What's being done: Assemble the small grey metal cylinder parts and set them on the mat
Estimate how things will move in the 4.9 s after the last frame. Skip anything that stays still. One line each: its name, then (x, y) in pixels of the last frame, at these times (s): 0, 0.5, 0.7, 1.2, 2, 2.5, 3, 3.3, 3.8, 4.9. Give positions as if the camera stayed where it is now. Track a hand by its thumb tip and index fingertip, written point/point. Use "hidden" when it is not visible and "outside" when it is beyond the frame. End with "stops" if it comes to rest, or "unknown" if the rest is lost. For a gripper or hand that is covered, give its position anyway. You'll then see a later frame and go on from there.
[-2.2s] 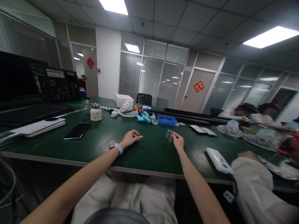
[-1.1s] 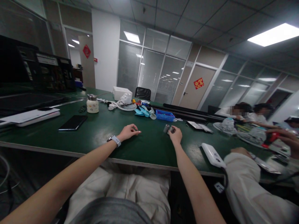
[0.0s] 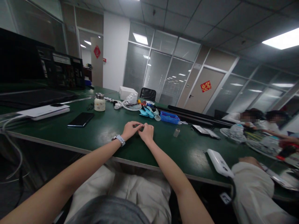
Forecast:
small grey metal cylinder: (142, 128) (142, 128) (144, 128) (144, 130) (145, 130) (146, 131) (141, 132) (144, 131) hidden (150, 129)
left hand: (143, 126)/(142, 125) (139, 123)/(139, 122) (139, 128)/(138, 129) (139, 131)/(139, 131) stops
right hand: (141, 128)/(144, 128) (138, 129)/(143, 129) (140, 129)/(144, 129) (144, 128)/(144, 127) (145, 127)/(145, 127) (147, 128)/(147, 129) (144, 128)/(145, 128) (142, 130)/(145, 129) (151, 129)/(150, 127) (147, 131)/(147, 124)

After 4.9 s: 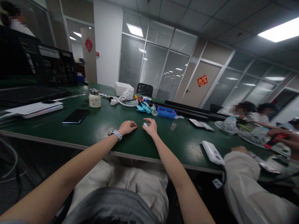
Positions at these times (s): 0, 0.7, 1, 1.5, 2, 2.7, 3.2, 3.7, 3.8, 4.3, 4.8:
left hand: (137, 127)/(136, 127) (137, 127)/(136, 127) (137, 127)/(137, 127) (137, 127)/(137, 127) (137, 127)/(137, 127) (137, 127)/(136, 127) (139, 121)/(139, 121) stops
right hand: (144, 126)/(144, 119) (144, 123)/(145, 118) (144, 124)/(143, 119) (141, 129)/(147, 125) (141, 125)/(145, 125) (140, 125)/(144, 123) (138, 128)/(140, 124) stops

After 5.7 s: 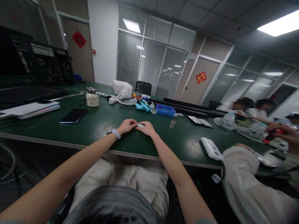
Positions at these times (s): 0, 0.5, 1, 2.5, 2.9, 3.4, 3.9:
small grey metal cylinder: (141, 126) (141, 125) (140, 125) (151, 119) (164, 123) (165, 121) (166, 122)
left hand: (137, 125)/(137, 125) (137, 125)/(136, 124) (136, 123)/(136, 123) (138, 123)/(138, 116) (138, 123)/(139, 121) (138, 124)/(138, 124) (138, 124)/(138, 125)
right hand: (136, 128)/(138, 124) (137, 127)/(138, 123) (137, 127)/(137, 123) (147, 119)/(149, 116) (163, 120)/(167, 120) (164, 123)/(168, 119) (170, 122)/(179, 119)

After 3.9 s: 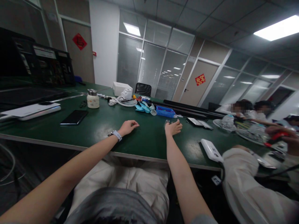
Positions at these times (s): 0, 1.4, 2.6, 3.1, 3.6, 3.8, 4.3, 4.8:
left hand: (139, 125)/(138, 126) (138, 121)/(140, 119) (133, 123)/(131, 124) (135, 124)/(132, 125) (136, 127)/(133, 125) stops
right hand: (170, 124)/(178, 121) (136, 126)/(138, 122) (136, 126)/(139, 123) (142, 121)/(143, 120) (145, 120)/(144, 120) (145, 119)/(144, 121) (140, 121)/(143, 120) (140, 122)/(142, 121)

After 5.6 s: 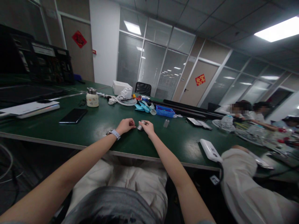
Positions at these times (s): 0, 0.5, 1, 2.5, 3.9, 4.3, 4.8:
small grey metal cylinder: (140, 126) (140, 127) (140, 123) (140, 124) (171, 124) stops
left hand: (136, 127)/(134, 126) (138, 123)/(134, 123) (139, 120)/(132, 120) (139, 121)/(133, 122) (139, 122)/(137, 122) (139, 123)/(137, 123) (140, 125)/(138, 125)
right hand: (139, 122)/(141, 121) (138, 123)/(140, 120) (134, 127)/(139, 123) (134, 127)/(138, 124) (170, 125)/(174, 124) (167, 122)/(171, 121) (166, 121)/(169, 122)

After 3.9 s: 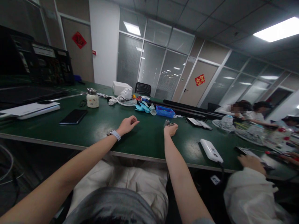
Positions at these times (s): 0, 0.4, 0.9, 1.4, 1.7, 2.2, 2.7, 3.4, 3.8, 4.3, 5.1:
small grey metal cylinder: (166, 123) (166, 123) (167, 123) (145, 121) (142, 122) stops
left hand: (139, 122)/(137, 122) (140, 123)/(137, 123) (140, 125)/(138, 125) (140, 124)/(139, 123) (141, 125)/(143, 119) (140, 123)/(143, 120) (141, 123)/(144, 121) (138, 121)/(139, 120) stops
right hand: (170, 125)/(174, 124) (167, 122)/(171, 122) (166, 121)/(169, 122) (143, 123)/(145, 121) (140, 125)/(141, 122) (139, 125)/(140, 122) (139, 125)/(140, 122) stops

